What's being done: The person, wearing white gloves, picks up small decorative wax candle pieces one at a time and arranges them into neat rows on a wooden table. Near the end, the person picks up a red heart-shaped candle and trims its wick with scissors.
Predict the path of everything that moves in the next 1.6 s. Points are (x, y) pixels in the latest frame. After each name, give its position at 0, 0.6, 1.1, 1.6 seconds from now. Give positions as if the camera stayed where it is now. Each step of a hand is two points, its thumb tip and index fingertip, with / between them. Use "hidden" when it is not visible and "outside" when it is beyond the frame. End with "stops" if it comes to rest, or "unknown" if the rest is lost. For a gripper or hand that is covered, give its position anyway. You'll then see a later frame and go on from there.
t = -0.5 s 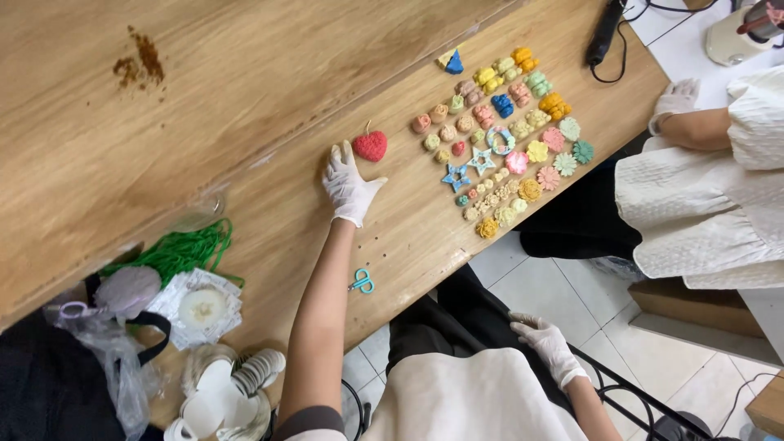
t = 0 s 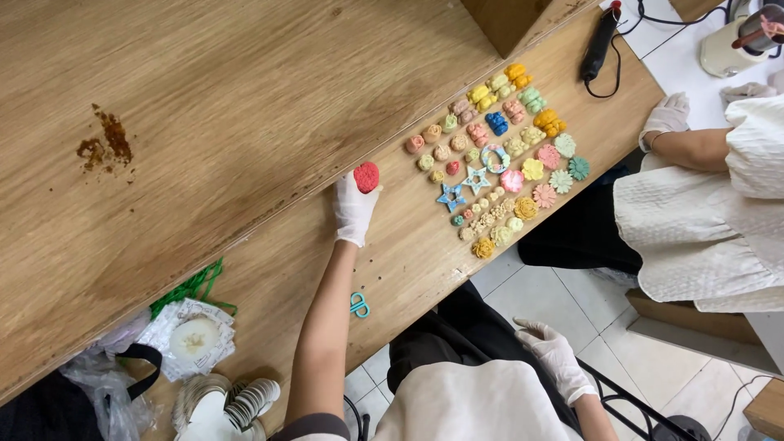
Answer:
red heart-shaped candle: (366, 178) (485, 332) outside outside
left hand: (383, 187)/(356, 159) (501, 365)/(479, 290) outside/(633, 422) (577, 437)/(580, 436)
right hand: (518, 334)/(515, 324) (506, 292)/(495, 293) (655, 423)/(645, 425) (610, 397)/(593, 382)

